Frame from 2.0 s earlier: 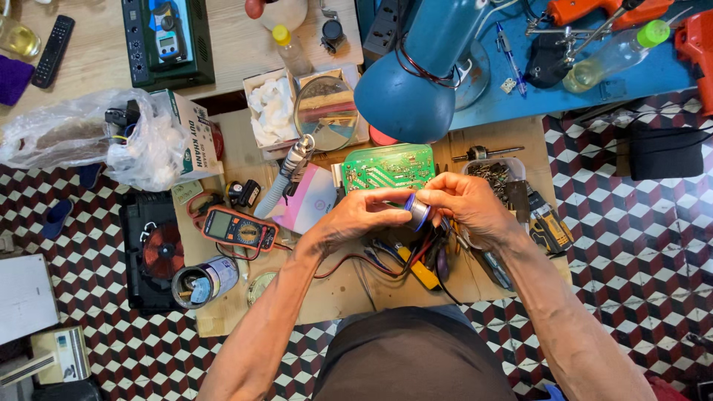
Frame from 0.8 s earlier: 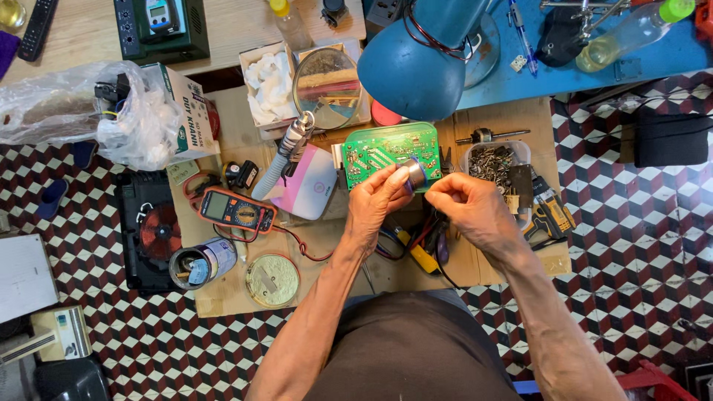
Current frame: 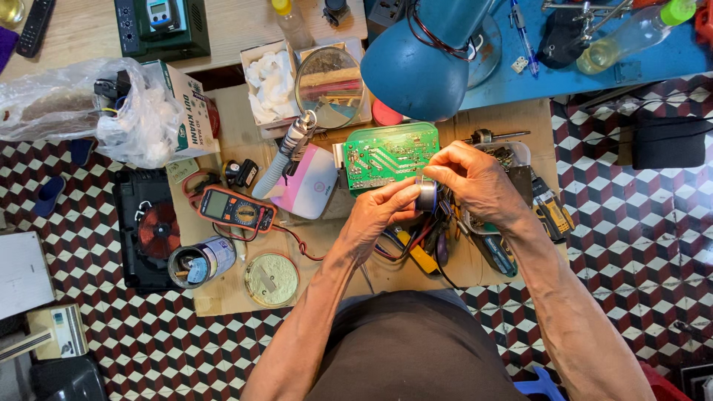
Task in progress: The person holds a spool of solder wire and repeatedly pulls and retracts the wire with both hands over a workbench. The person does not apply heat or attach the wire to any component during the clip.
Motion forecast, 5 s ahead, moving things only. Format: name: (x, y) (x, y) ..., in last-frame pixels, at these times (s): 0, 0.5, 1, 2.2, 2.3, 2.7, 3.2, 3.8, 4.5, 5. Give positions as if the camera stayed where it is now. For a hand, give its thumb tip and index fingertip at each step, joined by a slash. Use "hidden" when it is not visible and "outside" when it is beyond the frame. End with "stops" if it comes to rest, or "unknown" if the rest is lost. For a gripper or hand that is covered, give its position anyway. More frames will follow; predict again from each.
blue spool of solder wire: (426, 196) (428, 199) (413, 178) (426, 193) (425, 193) (425, 193) (428, 187) (428, 189) (425, 187) (413, 181)
left hand: (410, 191)/(420, 182) (414, 200)/(423, 181) (390, 177)/(410, 173) (414, 189)/(420, 176) (410, 186)/(414, 175) (409, 187)/(420, 178) (418, 200)/(417, 174) (417, 201)/(421, 179) (413, 194)/(414, 172) (418, 195)/(412, 170)
right hand: (429, 171)/(433, 172) (431, 171)/(431, 174) (429, 189)/(428, 193) (428, 174)/(431, 170) (428, 182)/(429, 177) (424, 171)/(427, 169) (439, 166)/(437, 170) (440, 166)/(438, 171) (439, 162)/(437, 167) (436, 169)/(434, 170)

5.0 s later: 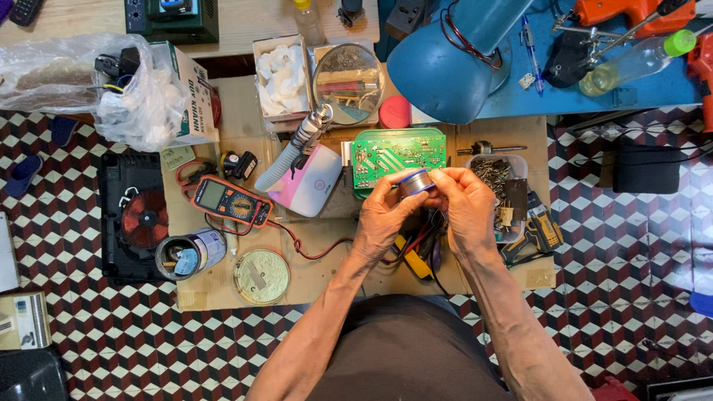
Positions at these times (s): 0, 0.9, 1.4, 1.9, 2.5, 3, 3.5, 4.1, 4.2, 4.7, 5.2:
blue spool of solder wire: (417, 183) (414, 179) (406, 160) (400, 167) (413, 175) (448, 249) (439, 239) (435, 190) (435, 181) (426, 160) (428, 156)
left hand: (421, 197)/(416, 172) (389, 180)/(427, 160) (398, 162)/(402, 149) (391, 166)/(402, 161) (401, 172)/(406, 169) (443, 268)/(443, 220) (438, 263)/(431, 220) (435, 210)/(427, 171) (435, 198)/(424, 163) (415, 154)/(425, 151) (414, 144)/(428, 148)
right hand: (439, 173)/(436, 174) (440, 177)/(417, 173) (424, 166)/(415, 172) (413, 175)/(412, 166) (434, 206)/(436, 179) (456, 182)/(455, 195) (459, 217)/(461, 223) (459, 233)/(453, 247) (453, 230)/(447, 242) (440, 193)/(433, 204) (433, 186)/(428, 196)

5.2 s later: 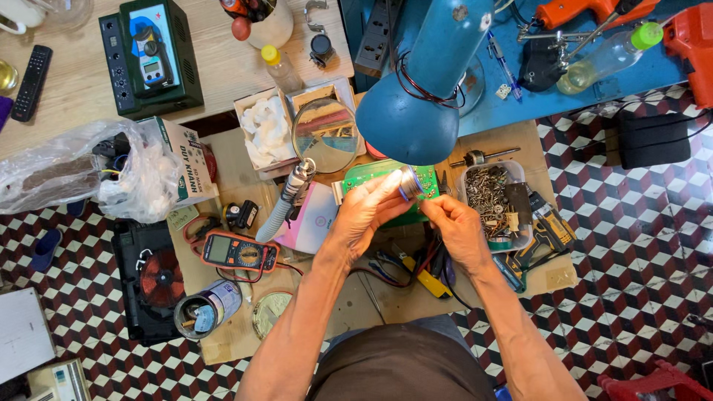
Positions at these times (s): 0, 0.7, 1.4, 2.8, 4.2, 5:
blue spool of solder wire: (410, 184) (431, 228) (429, 219) (398, 136) (389, 189) (399, 189)
left hand: (394, 177)/(411, 174) (429, 247)/(425, 214) (429, 240)/(422, 202) (404, 155)/(398, 123) (392, 212)/(374, 178) (385, 187)/(397, 179)
right hand: (424, 207)/(422, 216) (446, 214)/(444, 223) (452, 237)/(447, 242) (533, 191)/(536, 184) (422, 230)/(416, 234) (412, 216)/(410, 222)

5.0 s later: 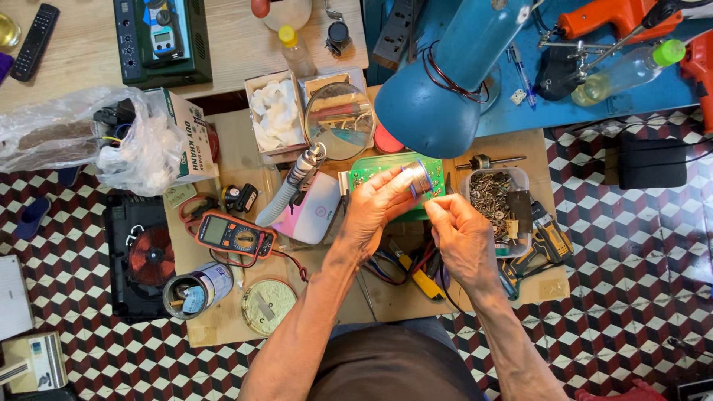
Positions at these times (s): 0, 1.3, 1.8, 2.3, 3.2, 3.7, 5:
blue spool of solder wire: (417, 179) (432, 213) (421, 194) (416, 187) (425, 190) (422, 189) (436, 210)
left hand: (404, 176)/(414, 169) (425, 225)/(426, 196) (419, 206)/(412, 178) (416, 205)/(407, 173) (413, 186)/(417, 177) (403, 177)/(417, 176) (437, 233)/(434, 193)
right hand: (429, 207)/(425, 213) (449, 183)/(450, 188) (442, 220)/(441, 227) (449, 219)/(447, 225) (434, 222)/(431, 230) (440, 219)/(436, 224) (454, 222)/(451, 229)

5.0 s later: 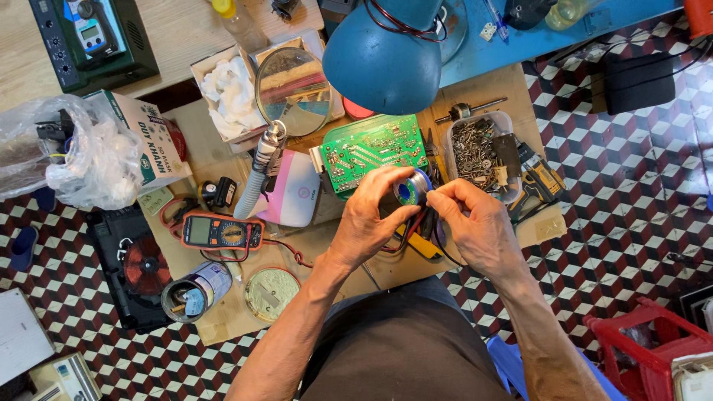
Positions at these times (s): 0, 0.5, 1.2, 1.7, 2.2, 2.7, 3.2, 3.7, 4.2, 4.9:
blue spool of solder wire: (413, 187) (416, 177) (419, 181) (414, 190) (415, 268) (410, 274) (416, 288) (408, 263) (403, 236) (402, 187)
left hand: (418, 211)/(409, 169) (415, 195)/(406, 156) (400, 180)/(410, 170) (389, 183)/(408, 184) (409, 258)/(420, 250) (406, 280)/(410, 256) (416, 298)/(418, 268) (407, 277)/(418, 248) (395, 247)/(403, 230) (403, 211)/(382, 182)
right hand: (433, 199)/(433, 205) (433, 201)/(432, 209) (428, 213)/(423, 220) (430, 220)/(424, 222) (426, 260)/(421, 263) (458, 255)/(444, 246) (442, 263)/(436, 259) (444, 274)/(437, 273) (432, 253)/(421, 249) (414, 206)/(410, 207)

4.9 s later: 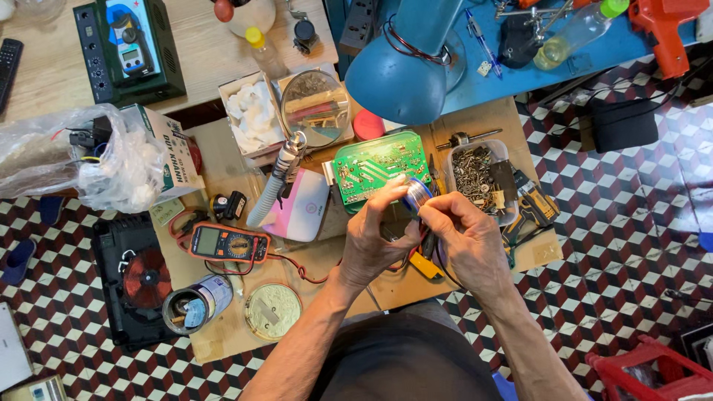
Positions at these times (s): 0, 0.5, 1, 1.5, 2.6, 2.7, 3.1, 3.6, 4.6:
blue spool of solder wire: (416, 196) (416, 195) (418, 198) (416, 198) (420, 190) (419, 191) (412, 187) (401, 175) (423, 218)
left hand: (415, 219)/(399, 189) (417, 213)/(399, 190) (417, 212)/(401, 192) (415, 221)/(399, 184) (412, 201)/(405, 188) (411, 197)/(406, 190) (390, 183)/(409, 193) (376, 171)/(405, 184) (415, 237)/(412, 203)
right hand: (427, 213)/(422, 215) (434, 213)/(431, 219) (429, 222)/(431, 227) (423, 212)/(424, 218) (429, 215)/(428, 222) (429, 214)/(427, 221) (421, 206)/(417, 211) (421, 201)/(419, 208) (435, 190)/(435, 199)

